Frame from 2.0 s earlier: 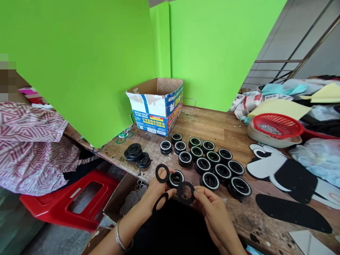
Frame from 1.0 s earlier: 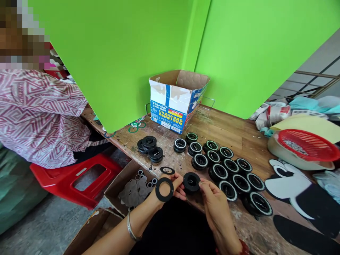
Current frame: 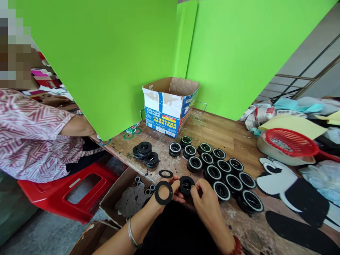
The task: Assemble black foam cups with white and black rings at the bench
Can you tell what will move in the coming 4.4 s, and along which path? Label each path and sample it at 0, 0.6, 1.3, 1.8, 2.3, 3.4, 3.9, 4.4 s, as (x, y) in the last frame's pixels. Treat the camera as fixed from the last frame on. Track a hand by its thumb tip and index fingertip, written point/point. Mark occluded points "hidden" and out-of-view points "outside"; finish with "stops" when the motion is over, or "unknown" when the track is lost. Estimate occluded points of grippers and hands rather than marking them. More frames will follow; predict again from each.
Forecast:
black foam cup with white rim: (186, 187) (185, 187) (171, 168) (170, 84) hidden hidden hidden hidden
flat black ring: (186, 184) (185, 185) (171, 167) (170, 83) hidden hidden hidden hidden
flat black ring: (166, 174) (165, 175) (149, 161) (146, 76) hidden (127, 130) hidden hidden
flat black ring: (164, 193) (160, 190) (149, 183) (149, 89) hidden (124, 150) hidden hidden
pile of black foam cups: (146, 154) (146, 154) (146, 154) (146, 154) (146, 154) (149, 142) (174, 85) hidden
left hand: (184, 181)/(182, 181) (181, 175)/(180, 182) (172, 164)/(165, 164) (171, 82)/(167, 82) unknown
right hand: (193, 186)/(197, 194) (180, 177)/(190, 181) (185, 191)/(188, 185) (187, 189)/(187, 192) (183, 188)/(183, 186) (150, 144)/(149, 128) (172, 90)/(172, 81) (174, 93)/(171, 97)

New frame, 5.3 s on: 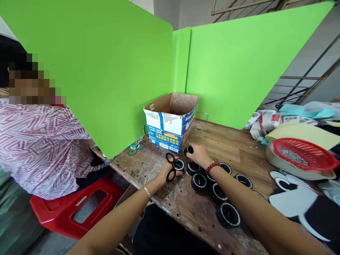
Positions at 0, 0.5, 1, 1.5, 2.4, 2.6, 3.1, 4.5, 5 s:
flat black ring: (170, 157) (166, 181) (178, 210) (196, 194) (163, 189) stops
flat black ring: (171, 175) (156, 207) (160, 247) (172, 226) (137, 207) (136, 206) (136, 207) (138, 199) (143, 206)
black foam cup with white rim: (178, 166) (177, 196) (178, 194) (177, 196) (163, 190) stops
black foam cup with white rim: (189, 151) (196, 208) stops
left hand: (184, 174)/(181, 159) (178, 212)/(182, 187) (182, 235)/(191, 224) (182, 208)/(175, 182) (159, 189)/(156, 192) (157, 187)/(156, 193) (156, 188)/(156, 193) (160, 188)/(158, 188) (165, 196)/(160, 188)
right hand: (189, 154)/(188, 149) (198, 218)/(189, 200) (188, 201)/(186, 202) (203, 199)/(205, 206) (168, 187)/(170, 190) (169, 188)/(170, 189) (166, 188)/(168, 190) (168, 186)/(169, 189) (164, 195)/(166, 187)

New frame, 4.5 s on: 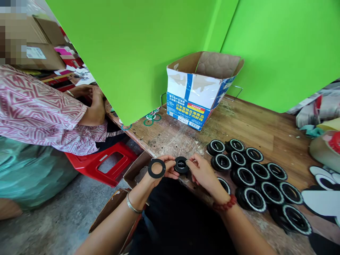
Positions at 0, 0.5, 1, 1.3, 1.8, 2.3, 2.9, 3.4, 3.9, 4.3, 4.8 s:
flat black ring: (182, 164) (181, 163) (181, 153) (184, 146) stops
flat black ring: (157, 168) (161, 175) (159, 158) (165, 153) (178, 185) (210, 180) (207, 179) stops
black foam cup with white rim: (182, 166) (181, 165) (181, 154) (183, 148) stops
black foam cup with white rim: (224, 186) (224, 186) (224, 186) (220, 189) (218, 183) (218, 183) (213, 183) (211, 182) (210, 182) (208, 181) (207, 181)
left hand: (180, 161)/(176, 161) (186, 171)/(178, 161) (186, 157)/(178, 150) (187, 147)/(178, 143) (193, 161)/(185, 152) (201, 171)/(195, 172) (205, 173)/(198, 175) (205, 174)/(198, 175) (207, 175)/(198, 176) (204, 176)/(200, 173) (214, 180)/(203, 173)
right hand: (188, 161)/(189, 164) (182, 168)/(184, 161) (199, 186)/(198, 174) (215, 191)/(218, 181) (191, 182)/(190, 185) (223, 190)/(223, 194) (216, 178)/(214, 180) (215, 178)/(214, 181) (214, 177)/(213, 182) (216, 178)/(216, 186) (211, 172)/(210, 177)

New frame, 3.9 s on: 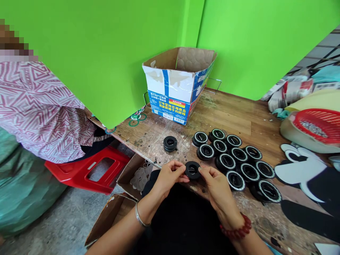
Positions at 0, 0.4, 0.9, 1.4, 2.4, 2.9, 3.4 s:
flat black ring: (192, 169) (192, 169) (191, 169) (191, 169) (159, 137) stops
black foam cup with white rim: (192, 171) (192, 171) (192, 171) (192, 171) (159, 139) stops
black oval foam strip: (312, 219) (312, 219) (312, 219) (312, 219) (312, 219) (316, 208) (216, 178)
left hand: (190, 165)/(184, 168) (189, 167)/(186, 165) (197, 169)/(189, 165) (197, 178)/(191, 164) unknown
right hand: (198, 167)/(198, 171) (200, 167)/(201, 174) (195, 162)/(195, 167) (193, 173)/(195, 167) (329, 217)/(312, 201) (321, 207)/(311, 203) (226, 165)/(229, 159)

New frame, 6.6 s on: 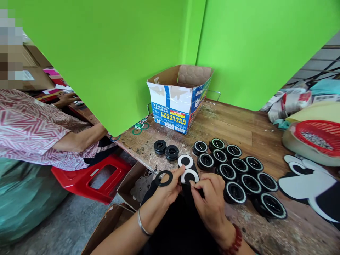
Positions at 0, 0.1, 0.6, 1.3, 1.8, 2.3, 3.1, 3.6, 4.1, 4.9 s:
black foam cup with white rim: (206, 161) (206, 161) (206, 161) (206, 161) (206, 161) (206, 161) (206, 161) (206, 162) (200, 167) (189, 178)
black oval foam strip: (189, 180) (187, 175) (188, 172) (186, 168) (134, 159) (128, 185) hidden hidden hidden hidden
flat black ring: (164, 178) (163, 175) (162, 172) (163, 183) (107, 180) (117, 188) (176, 202) (197, 187) (182, 186) (159, 184)
flat black ring: hidden (189, 187) (160, 204) (158, 216) (110, 210) (119, 206) hidden hidden hidden (153, 214)
flat black ring: hidden hidden hidden hidden (191, 196) (184, 187) (205, 188) (224, 190) (202, 191) (189, 176)
left hand: (190, 165)/(187, 173) (188, 160)/(185, 167) (186, 157)/(185, 155) (188, 166)/(189, 173) (129, 157)/(132, 156) (125, 170)/(125, 173) (198, 189)/(195, 190) (206, 174)/(210, 165) unknown
right hand: (196, 183)/(195, 190) (195, 190)/(198, 196) (191, 189)/(197, 171) (200, 180)/(192, 173) (190, 189)/(197, 194) (191, 189)/(191, 188) (219, 196)/(217, 182) (232, 195)/(232, 199) (209, 187)/(211, 197) (195, 174)/(195, 176)

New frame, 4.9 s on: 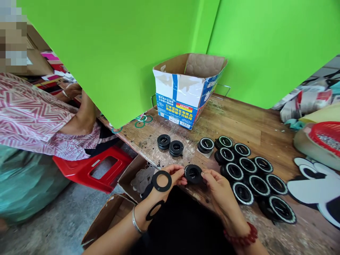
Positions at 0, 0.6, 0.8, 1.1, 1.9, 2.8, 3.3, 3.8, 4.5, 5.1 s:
black foam cup with white rim: (193, 176) (192, 173) (191, 173) (192, 172) (191, 172) (191, 173) (191, 172) (191, 172) (191, 172) (163, 140)
flat black ring: (162, 181) (162, 177) (162, 177) (162, 177) (162, 177) (164, 176) (164, 176) (164, 175) (171, 179) (142, 146)
flat black ring: (155, 210) (155, 205) (155, 205) (155, 205) (155, 205) (156, 204) (156, 204) (157, 202) (159, 204) (139, 171)
flat black ring: (194, 174) (192, 171) (191, 170) (191, 170) (191, 170) (191, 171) (191, 170) (191, 170) (191, 169) (164, 138)
left hand: (188, 169)/(185, 169) (187, 166)/(185, 167) (187, 166)/(185, 166) (188, 166)/(184, 167) (188, 166)/(185, 167) (187, 167)/(184, 167) (187, 167)/(184, 167) (188, 167)/(184, 167) (194, 173)/(189, 167) (162, 137)/(158, 131)
right hand: (200, 172)/(200, 174) (199, 170)/(199, 174) (198, 170)/(199, 173) (198, 170)/(199, 174) (198, 170)/(199, 173) (198, 171)/(199, 175) (199, 170)/(199, 175) (199, 172)/(203, 177) (195, 167)/(198, 170) (208, 151)/(207, 151)

